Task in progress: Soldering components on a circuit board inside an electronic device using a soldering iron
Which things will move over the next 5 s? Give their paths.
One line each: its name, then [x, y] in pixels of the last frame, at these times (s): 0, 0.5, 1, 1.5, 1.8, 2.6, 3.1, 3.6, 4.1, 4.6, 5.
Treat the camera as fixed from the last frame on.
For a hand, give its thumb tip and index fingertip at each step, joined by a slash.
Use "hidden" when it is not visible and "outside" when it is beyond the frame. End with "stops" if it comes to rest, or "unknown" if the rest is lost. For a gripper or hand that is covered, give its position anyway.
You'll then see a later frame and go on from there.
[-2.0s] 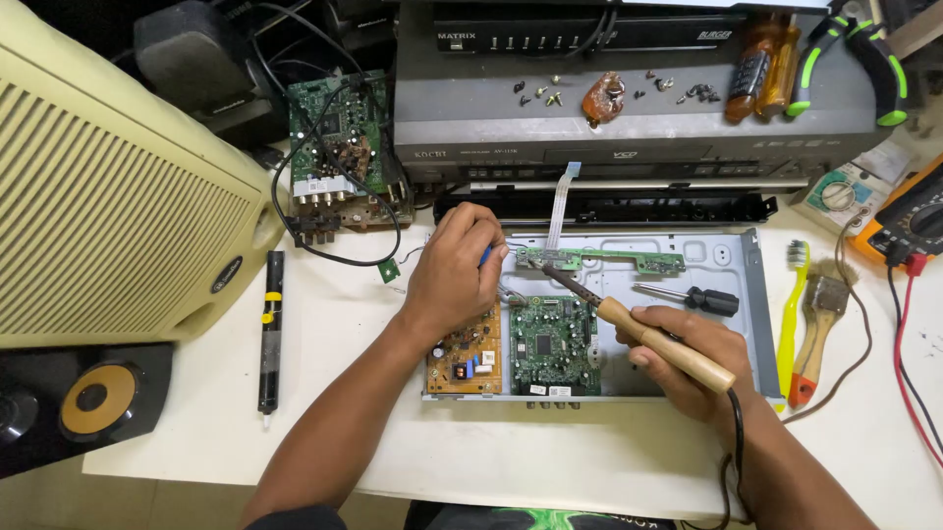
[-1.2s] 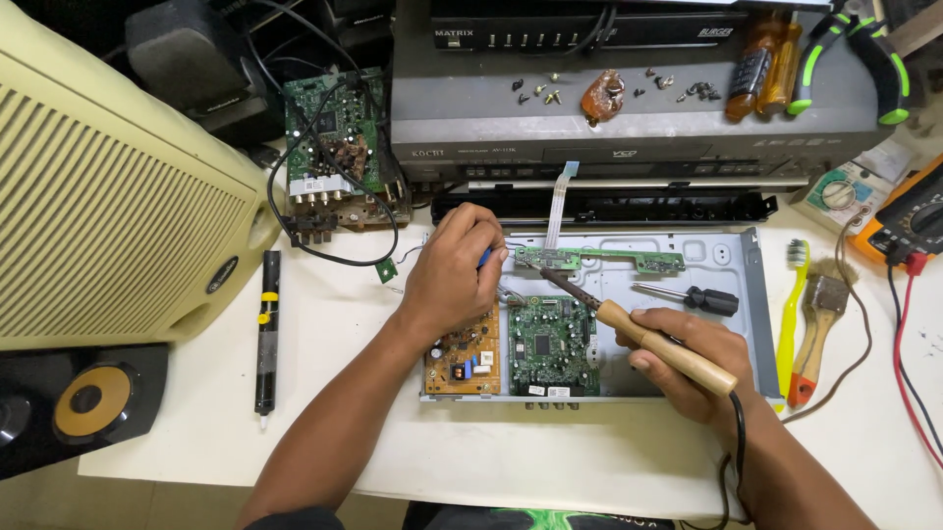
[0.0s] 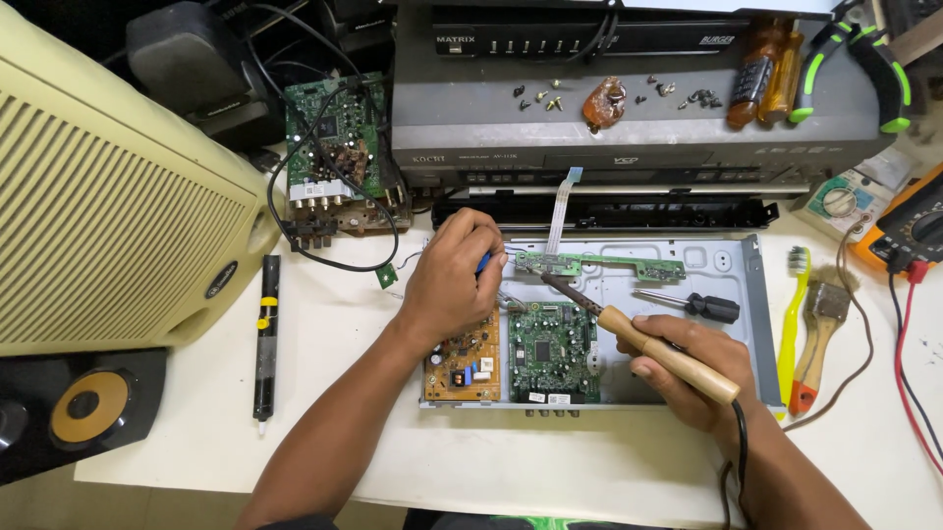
wooden-handled soldering iron: [629, 331] [627, 330] [626, 330] [661, 328] [691, 318] [693, 317] [685, 318] [667, 318] stops
long narrow green circuit board with ribbon cable: [597, 262] [597, 262] [597, 262] [599, 255] [600, 256] [597, 243] stops
left hand: [500, 252]/[496, 260] [499, 255]/[497, 256] [510, 259]/[500, 256] [514, 253]/[495, 255] [519, 253]/[501, 260] [524, 266]/[512, 252] [535, 262]/[505, 252] [523, 239]/[512, 244] [523, 242]/[528, 235] [516, 240]/[526, 230] [513, 242]/[526, 229]
right hand: [630, 358]/[634, 319] [636, 363]/[637, 322] [638, 365]/[637, 324] [675, 361]/[672, 321] [707, 353]/[715, 314] [705, 351]/[711, 310] [696, 351]/[702, 312] [674, 349]/[679, 309] [672, 352]/[676, 313] stops

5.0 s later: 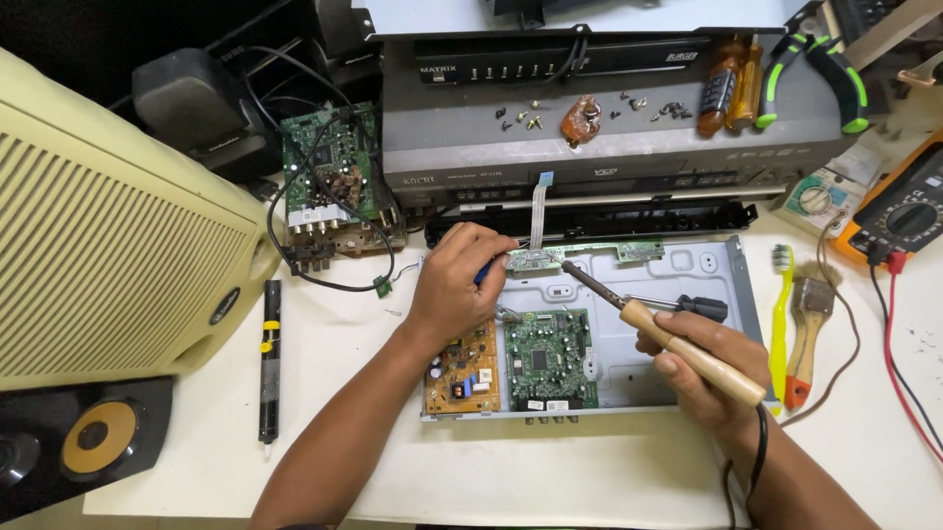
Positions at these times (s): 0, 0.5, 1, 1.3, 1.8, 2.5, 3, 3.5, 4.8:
wooden-handled soldering iron: [651, 325] [645, 323] [622, 311] [619, 320] [620, 320] [619, 320] [614, 324] [609, 326] [604, 332]
left hand: [502, 255]/[514, 242] [503, 254]/[507, 247] [500, 252]/[501, 251] [504, 252]/[502, 252] [504, 252]/[501, 253] [500, 257]/[495, 260] [495, 258]/[497, 259] [501, 258]/[502, 258] [496, 272]/[494, 270]
right hand: [663, 358]/[661, 319] [653, 356]/[653, 317] [624, 333]/[626, 302] [619, 340]/[621, 307] [616, 345]/[618, 310] [617, 349]/[623, 312] [616, 351]/[618, 317] [613, 353]/[613, 319] [607, 356]/[604, 324]

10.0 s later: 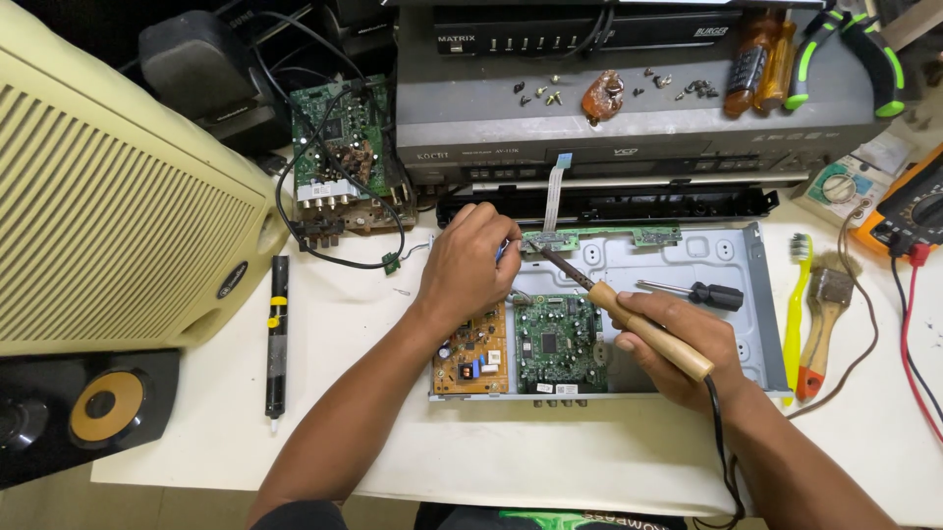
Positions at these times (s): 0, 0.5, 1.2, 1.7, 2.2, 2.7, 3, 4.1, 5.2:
wooden-handled soldering iron: [617, 308] [624, 306] [621, 307] [621, 306] [620, 306] [630, 305] [627, 306] [625, 307] [637, 305]
right hand: [621, 333]/[622, 297] [621, 331]/[627, 294] [621, 332]/[623, 294] [623, 332]/[623, 298] [625, 330]/[625, 295] [627, 330]/[632, 292] [625, 328]/[629, 292] [622, 330]/[627, 292] [635, 329]/[642, 294]

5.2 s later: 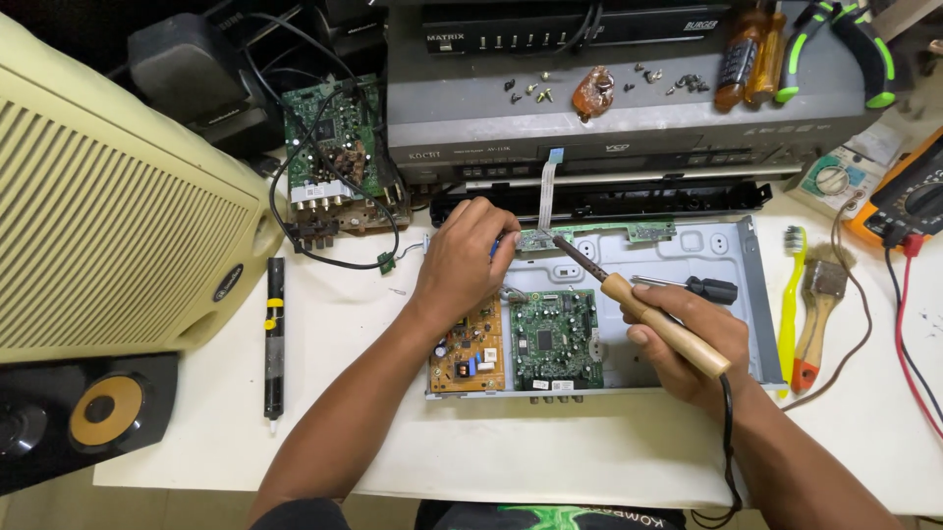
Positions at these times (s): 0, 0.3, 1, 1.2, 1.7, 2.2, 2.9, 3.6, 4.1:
left hand: [515, 233]/[512, 232] [530, 247]/[507, 237] [518, 255]/[517, 234] [519, 260]/[514, 237] [514, 250]/[510, 237] [512, 249]/[506, 237] [517, 252]/[508, 236] [511, 232]/[497, 230] [515, 233]/[506, 233]

